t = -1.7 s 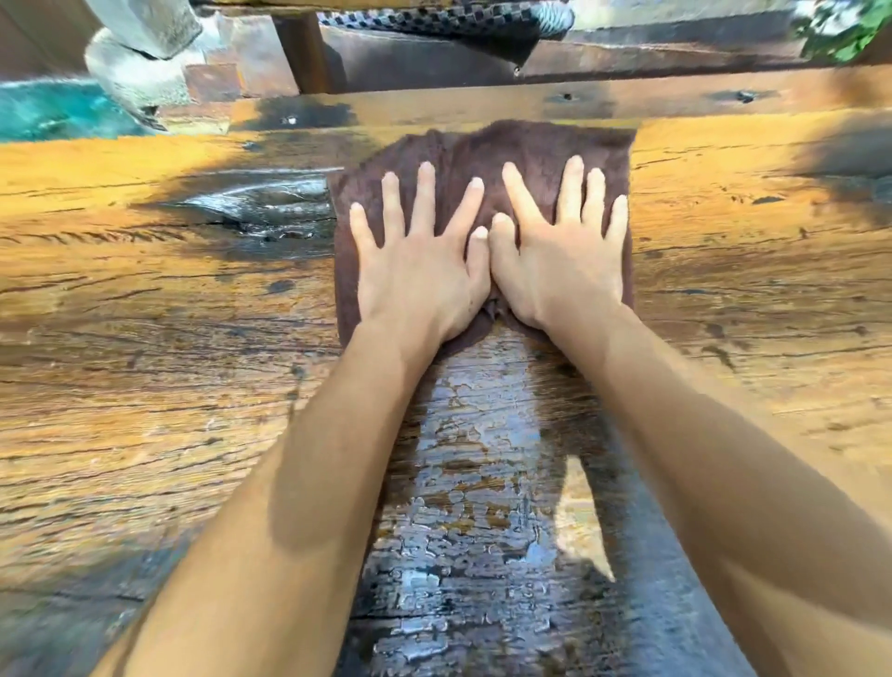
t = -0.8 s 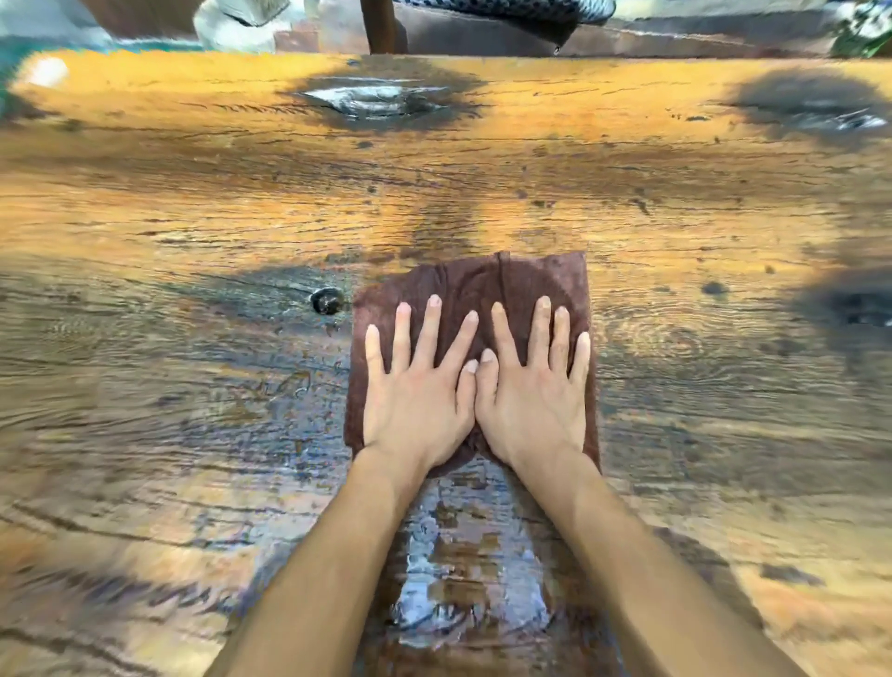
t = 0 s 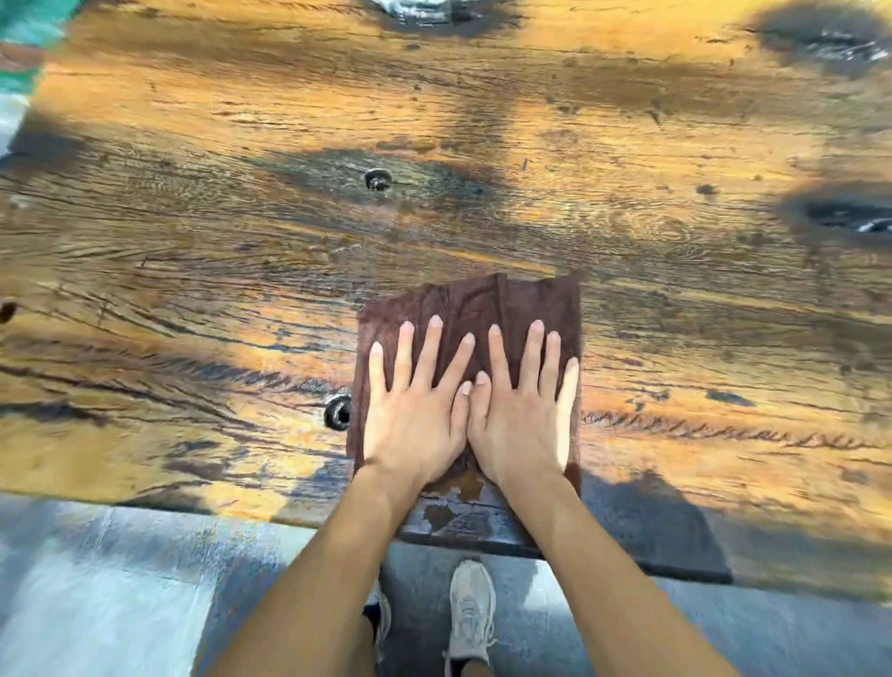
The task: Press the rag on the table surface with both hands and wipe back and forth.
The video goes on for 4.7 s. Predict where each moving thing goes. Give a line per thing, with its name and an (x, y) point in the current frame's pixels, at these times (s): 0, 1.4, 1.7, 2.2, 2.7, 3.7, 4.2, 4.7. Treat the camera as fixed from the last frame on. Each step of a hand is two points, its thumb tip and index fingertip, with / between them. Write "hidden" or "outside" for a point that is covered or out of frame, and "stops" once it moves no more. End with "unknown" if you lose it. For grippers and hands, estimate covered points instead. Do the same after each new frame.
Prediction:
brown rag: (470, 380) (434, 415) (426, 338) (416, 254) (407, 142) (420, 10) (421, 6) (405, 40)
left hand: (463, 382)/(461, 334) (425, 399)/(414, 347) (418, 332)/(401, 285) (409, 245)/(395, 200) (403, 130)/(390, 89) outside outside (392, 37)/(388, 1)
right hand: (485, 377)/(501, 330) (454, 393)/(473, 337) (442, 325)/(462, 274) (430, 243)/(455, 200) (420, 127)/(449, 87) outside outside (428, 38)/(457, 10)

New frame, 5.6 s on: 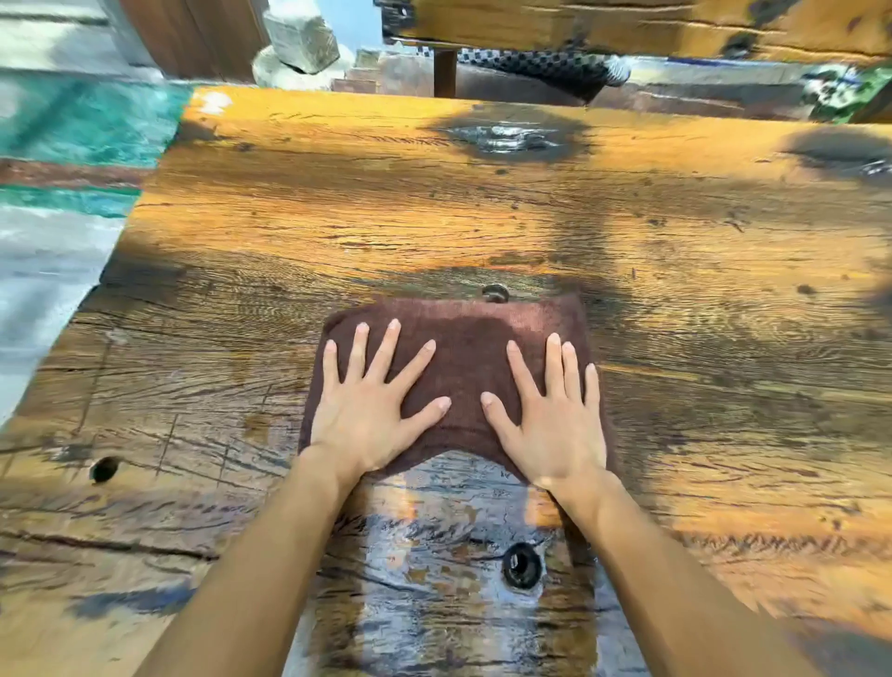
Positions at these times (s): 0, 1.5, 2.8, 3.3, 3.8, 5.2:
brown rag: (454, 384) (404, 592) (350, 234) (347, 137) (344, 129) (233, 340)
left hand: (445, 398)/(431, 338) (381, 605)/(362, 518) (331, 213)/(317, 181) (329, 119)/(322, 96) (326, 109)/(323, 88) (212, 364)/(211, 305)
right hand: (490, 394)/(515, 342) (445, 613)/(478, 521) (369, 221)/(395, 189) (357, 127)/(382, 100) (356, 113)/(382, 89) (234, 369)/(291, 299)

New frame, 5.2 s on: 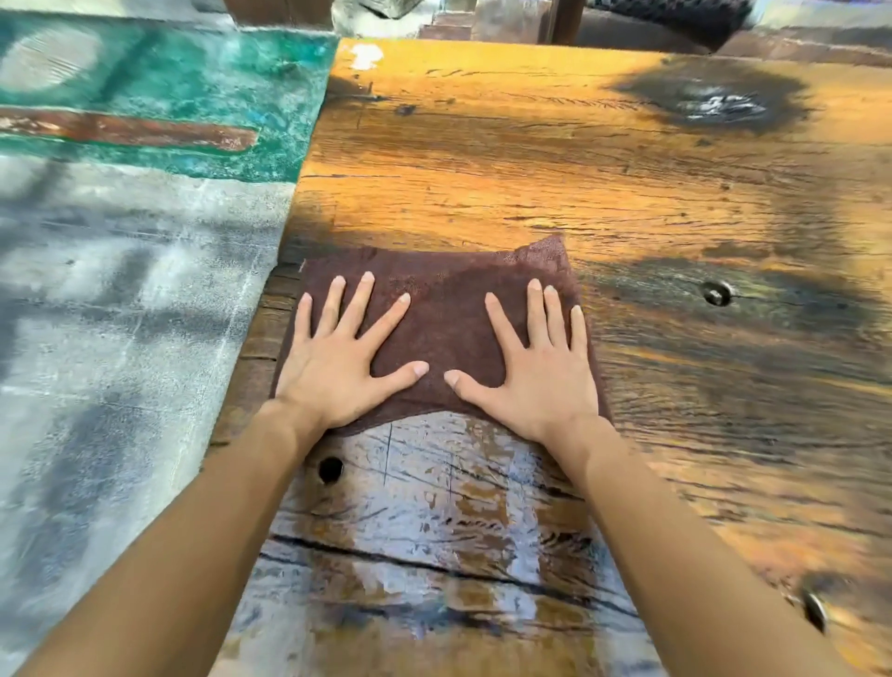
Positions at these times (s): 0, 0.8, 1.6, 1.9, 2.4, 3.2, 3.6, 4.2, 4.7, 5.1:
brown rag: (438, 335) (423, 502) (411, 604) (406, 591) (407, 395) (418, 110) (419, 84) (409, 93) (379, 234) (336, 398)
left hand: (422, 362)/(406, 293) (401, 547)/(378, 451) (375, 644)/(362, 552) (366, 574)/(350, 499) (370, 360)/(351, 310) (393, 86)/(379, 55) (399, 45)/(389, 23) (393, 101)/(390, 66) (360, 261)/(361, 205) (306, 451)/(310, 367)
right hand: (450, 370)/(492, 291) (438, 560)/(486, 454) outside/(482, 558) (436, 603)/(473, 514) (429, 384)/(467, 334) (422, 88)/(454, 56) (423, 54)/(455, 29) (411, 99)/(445, 65) (377, 251)/(418, 197) (332, 422)/(381, 341)

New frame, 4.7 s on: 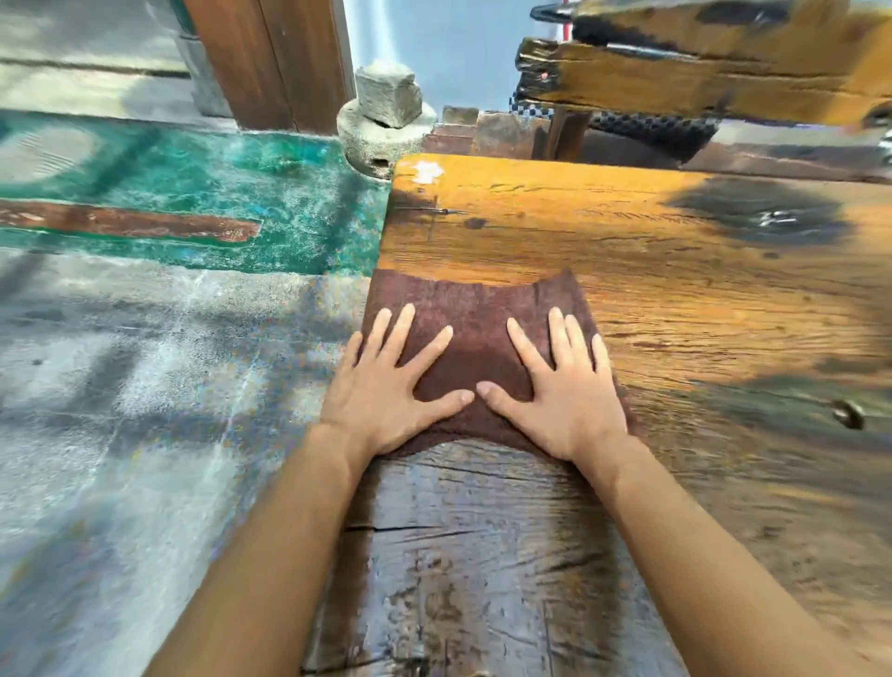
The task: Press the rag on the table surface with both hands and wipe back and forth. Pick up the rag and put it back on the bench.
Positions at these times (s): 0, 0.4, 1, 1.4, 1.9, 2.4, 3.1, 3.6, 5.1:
brown rag: (479, 360) (478, 594) outside outside outside outside hidden hidden hidden
left hand: (467, 396)/(451, 326) outside/(437, 548) outside outside outside outside unknown
right hand: (486, 384)/(512, 317) (480, 635)/(517, 504) outside outside outside outside unknown

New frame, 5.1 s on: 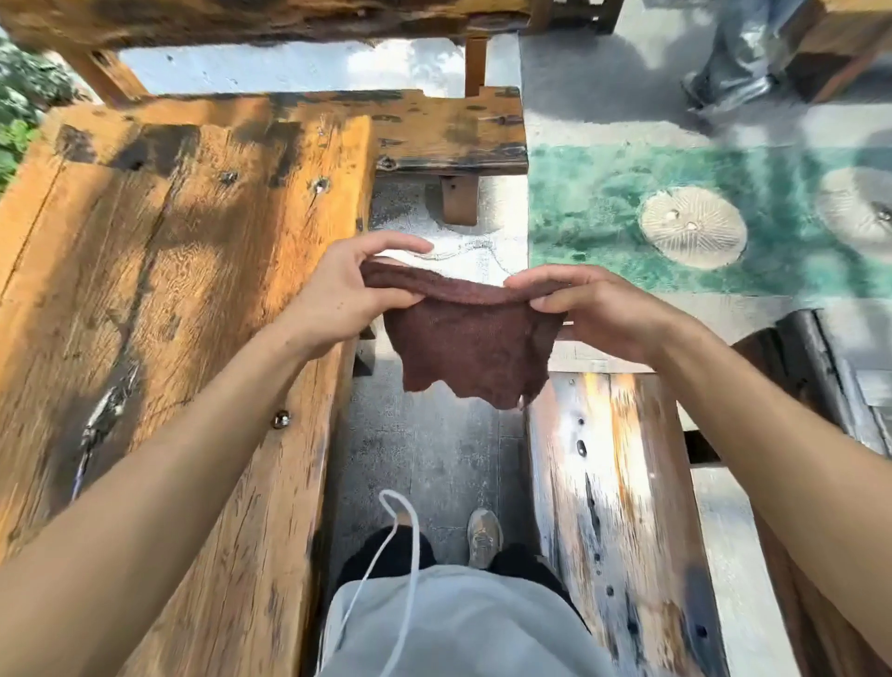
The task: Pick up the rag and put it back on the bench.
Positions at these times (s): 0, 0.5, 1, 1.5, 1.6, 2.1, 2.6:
brown rag: (470, 335) (490, 110) outside outside outside (491, 88) (492, 128)
left hand: (407, 300)/(424, 254) (446, 87)/(465, 49) outside outside outside (466, 121)/(466, 120) (452, 163)/(460, 155)
right hand: (535, 311)/(509, 291) (536, 111)/(529, 100) outside outside outside (525, 121)/(520, 115) (517, 154)/(513, 156)

